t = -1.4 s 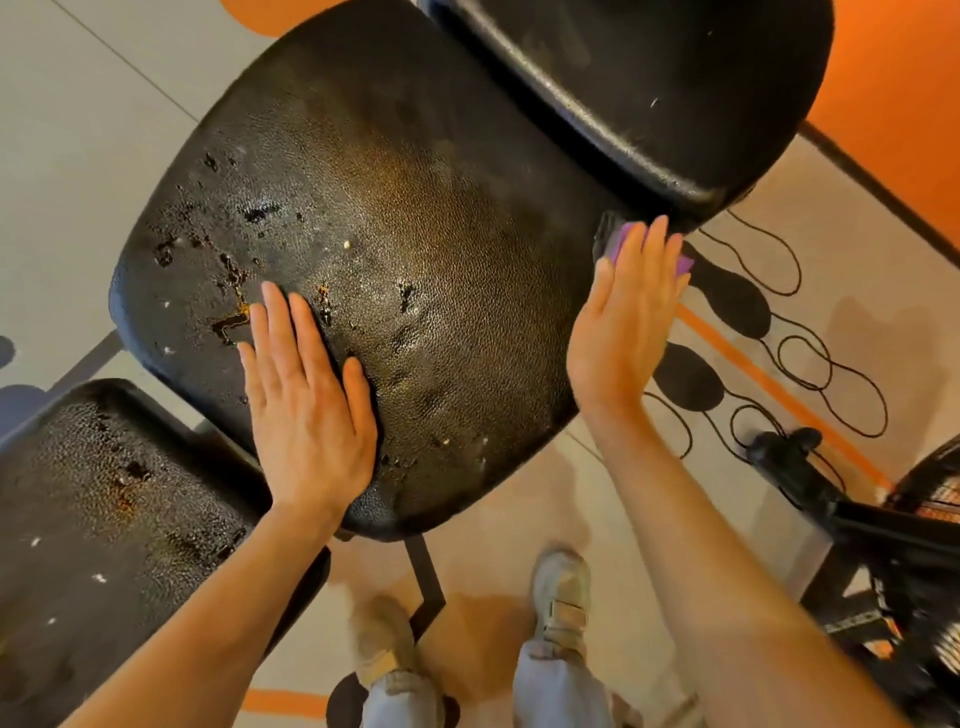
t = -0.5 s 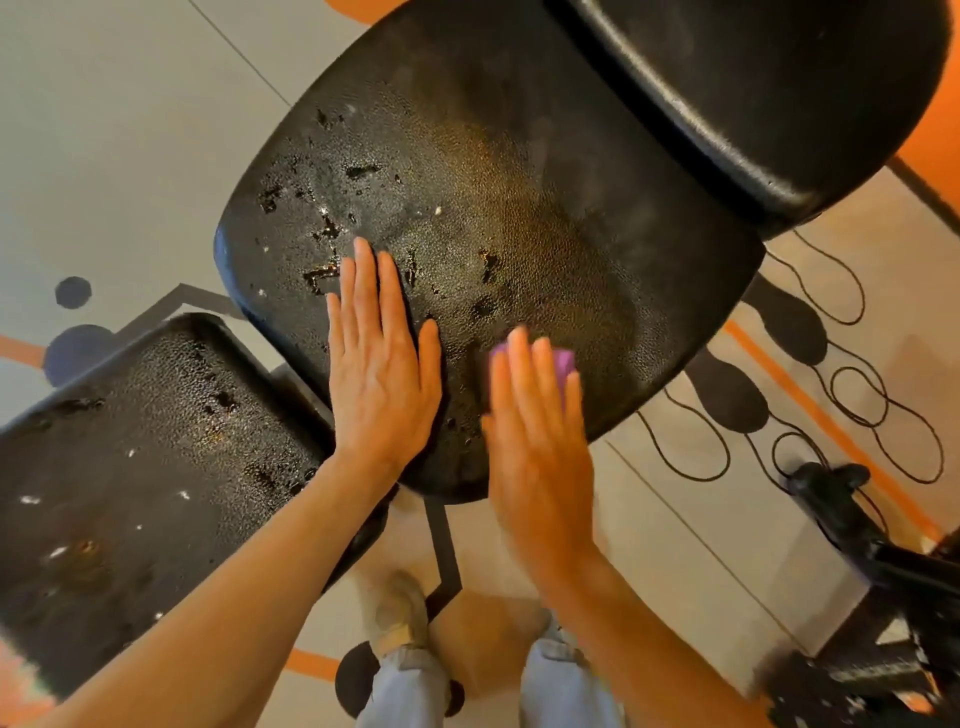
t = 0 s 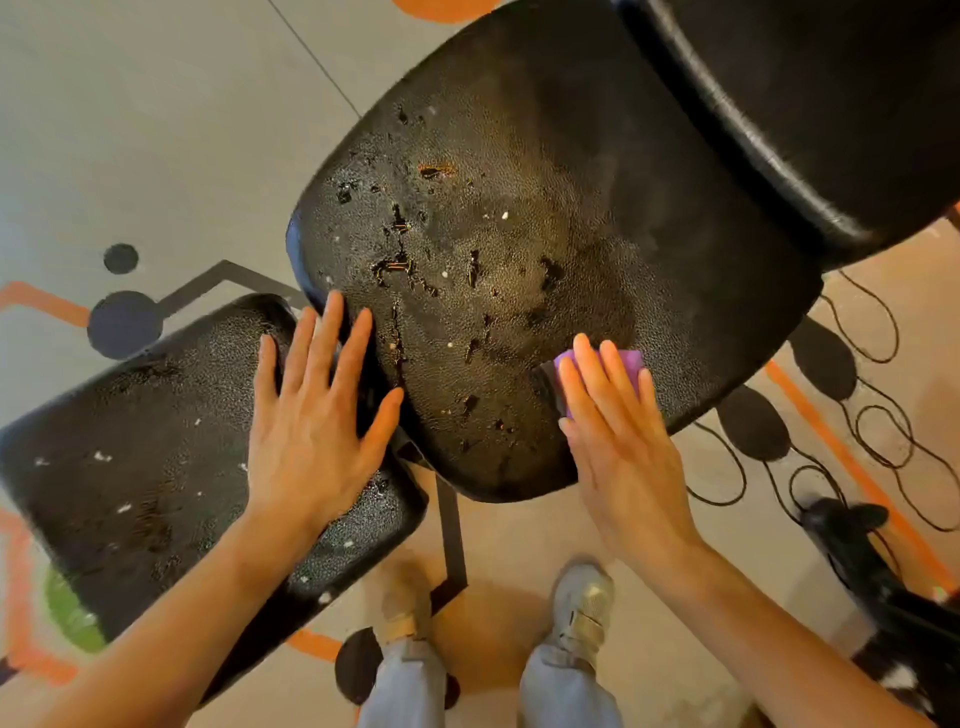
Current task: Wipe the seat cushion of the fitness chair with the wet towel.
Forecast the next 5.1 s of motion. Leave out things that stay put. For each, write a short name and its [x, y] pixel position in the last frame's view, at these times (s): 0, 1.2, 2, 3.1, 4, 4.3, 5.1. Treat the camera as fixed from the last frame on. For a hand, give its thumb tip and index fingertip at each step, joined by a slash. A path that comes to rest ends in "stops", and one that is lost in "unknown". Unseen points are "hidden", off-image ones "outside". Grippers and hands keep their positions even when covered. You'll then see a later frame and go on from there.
purple and black towel: [594, 381] [544, 373] [567, 276] [425, 123] [451, 67] [398, 199] [482, 267]
left hand: [393, 388]/[360, 312] [390, 387]/[356, 311] [392, 391]/[358, 318] [386, 384]/[353, 311] [293, 399]/[242, 333] stops
right hand: [574, 418]/[574, 357] [533, 414]/[523, 349] [553, 316]/[545, 256] [423, 167]/[397, 111] [440, 103]/[436, 40] [402, 245]/[379, 186] [471, 305]/[461, 252]

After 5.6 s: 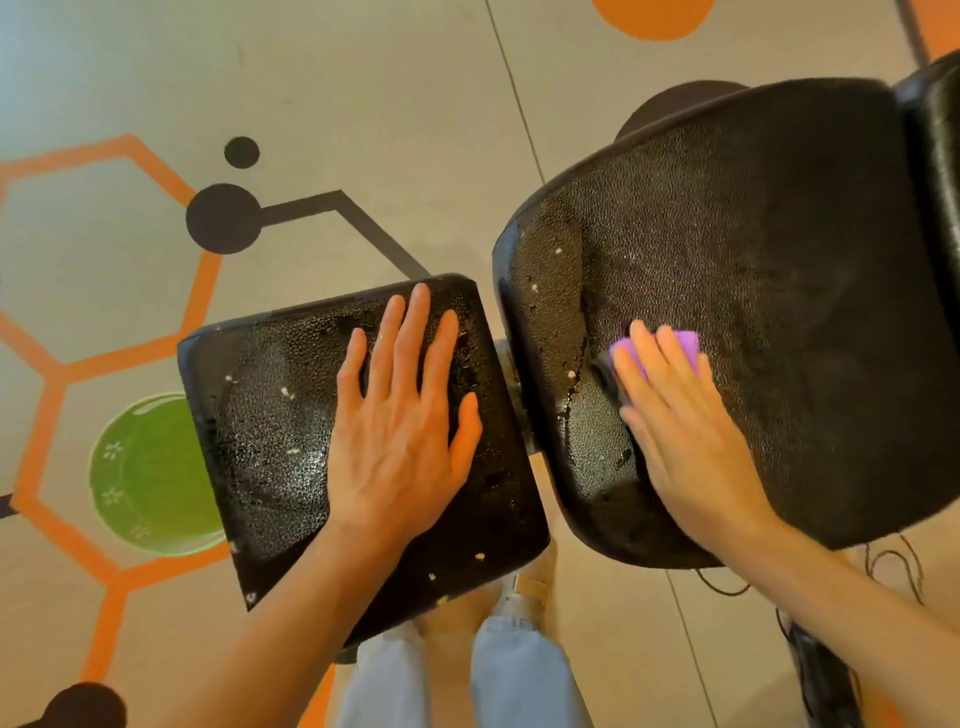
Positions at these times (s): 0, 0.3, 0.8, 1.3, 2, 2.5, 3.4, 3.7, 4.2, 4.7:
purple and black towel: [651, 363] [623, 285] [602, 329] [519, 220] [586, 392] [557, 353] [673, 499] [681, 377] [680, 511] [728, 480]
right hand: [629, 405]/[621, 341] [601, 327]/[602, 264] [587, 376]/[574, 314] [508, 263]/[496, 214] [569, 433]/[560, 372] [544, 401]/[535, 340] [640, 526]/[657, 463] [640, 390]/[681, 345] [640, 525]/[681, 473] [689, 501]/[709, 453]

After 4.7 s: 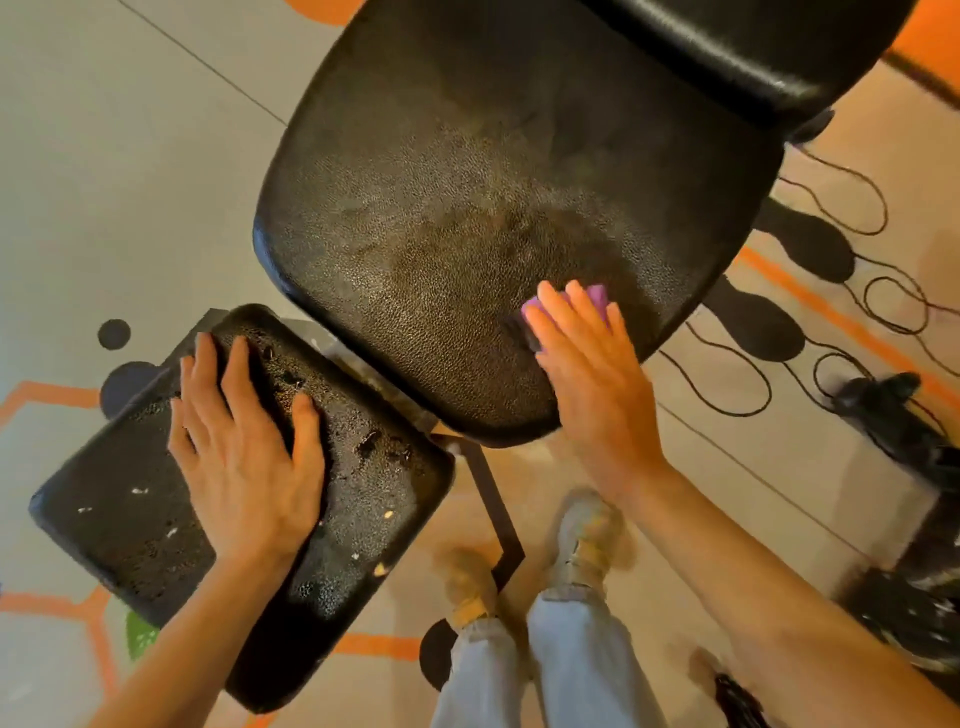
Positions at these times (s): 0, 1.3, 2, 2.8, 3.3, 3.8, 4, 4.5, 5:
purple and black towel: [566, 317] [793, 235] [770, 217] [753, 203] [746, 237] [637, 373] [707, 276] [630, 358] [547, 432]
left hand: [297, 393]/[233, 341] [734, 236]/[736, 185] [714, 235]/[727, 188] [695, 245]/[725, 189] [626, 309]/[660, 260] [629, 309]/[662, 260] [624, 306]/[662, 259] [539, 363]/[582, 316] [545, 361]/[580, 315]
right hand: [547, 355]/[539, 306] [829, 215]/[845, 182] [757, 227]/[785, 191] [792, 189]/[739, 187] [729, 261]/[722, 240] [629, 371]/[655, 339] [703, 295]/[727, 268] [608, 379]/[650, 360] [524, 430]/[571, 407]

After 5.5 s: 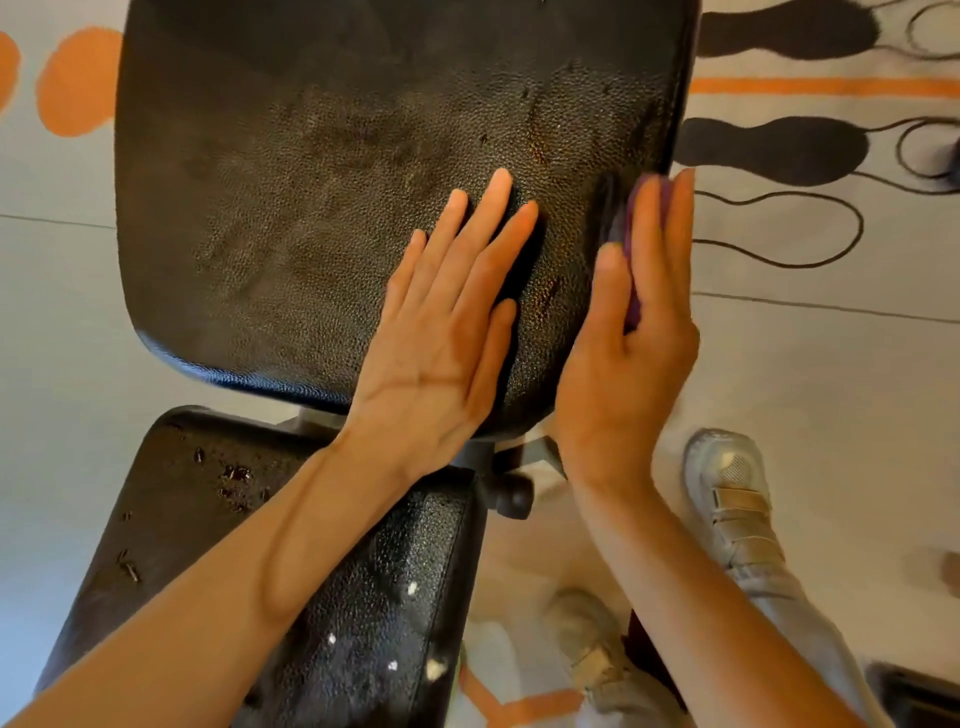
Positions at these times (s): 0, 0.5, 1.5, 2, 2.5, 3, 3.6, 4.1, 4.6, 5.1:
purple and black towel: [627, 240] [595, 318] outside outside outside outside outside outside outside [110, 2]
left hand: [498, 292]/[516, 200] [452, 306]/[442, 211] outside outside outside [149, 37]/[120, 65] [181, 59]/[158, 81] [180, 60]/[145, 78] [175, 56]/[128, 76] [102, 187]/[120, 218]
right hand: [607, 267]/[644, 210] [562, 368]/[545, 295] outside outside outside outside outside/[133, 10] outside outside outside/[128, 25]

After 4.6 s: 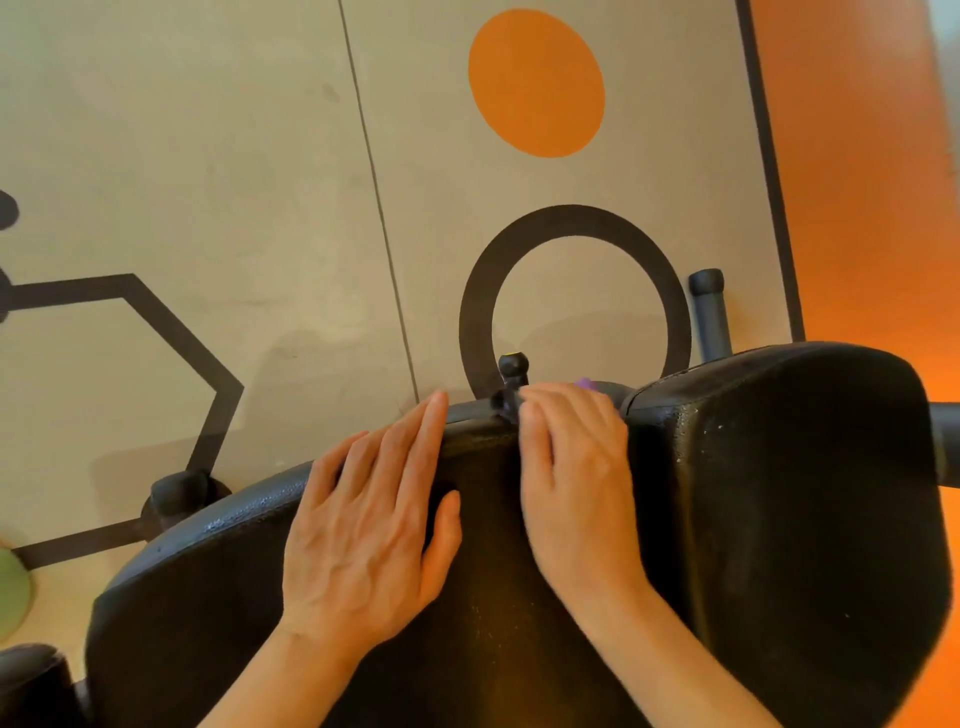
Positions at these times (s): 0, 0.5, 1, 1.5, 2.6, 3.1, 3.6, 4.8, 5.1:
purple and black towel: [518, 402] [479, 422] [335, 450] [434, 422] [266, 478] [297, 461] [166, 506] outside outside
left hand: [450, 485]/[426, 391] [268, 500]/[261, 434] [272, 499]/[278, 464] [271, 501]/[278, 462] [192, 566]/[167, 490] [82, 636]/[57, 538] outside outside outside
right hand: [530, 404]/[503, 403] [484, 414]/[469, 415] [316, 477]/[321, 441] [436, 448]/[439, 403] [277, 500]/[281, 460] [300, 449]/[323, 468] [136, 535]/[159, 541] outside outside

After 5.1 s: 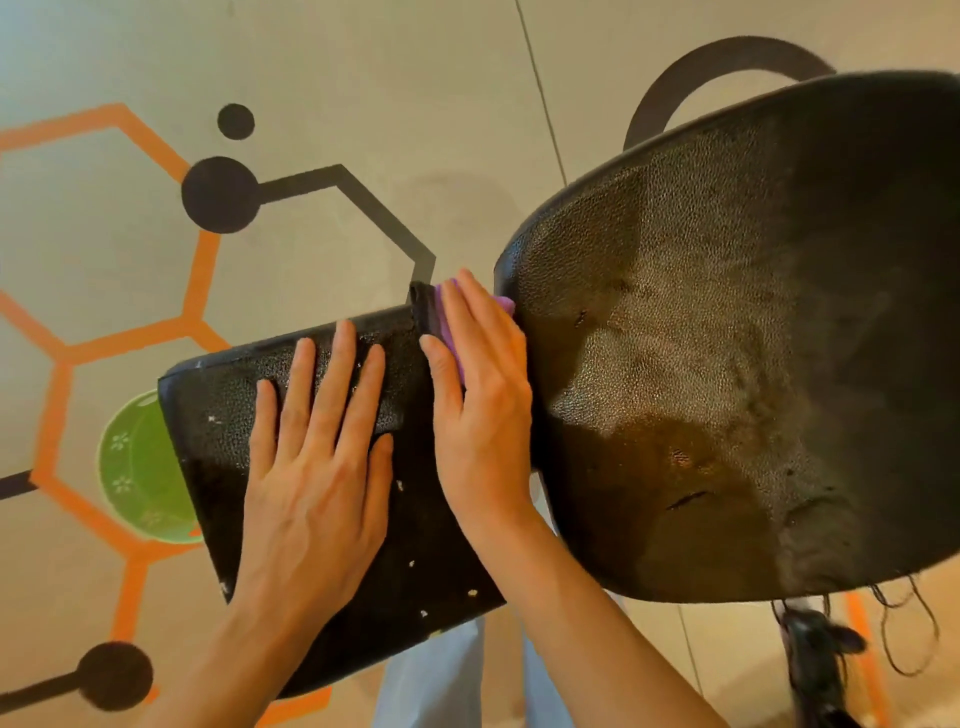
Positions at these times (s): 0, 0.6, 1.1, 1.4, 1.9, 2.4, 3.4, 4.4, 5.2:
purple and black towel: [450, 323] [484, 391] [499, 451] [493, 411] [528, 549] [536, 526] [430, 316] [450, 516] [413, 559]
left hand: [383, 433]/[366, 343] [379, 434]/[363, 349] [381, 432]/[365, 348] [383, 433]/[369, 348] [380, 429]/[366, 345] [383, 434]/[368, 347] [327, 439]/[307, 348] [323, 437]/[305, 348] [315, 441]/[301, 350]
right hand: [434, 333]/[452, 280] [480, 424]/[502, 369] [497, 476]/[514, 419] [488, 449]/[506, 395] [530, 586]/[539, 522] [543, 565]/[558, 503] [408, 353]/[422, 287] [414, 573]/[403, 497] [371, 607]/[367, 532]

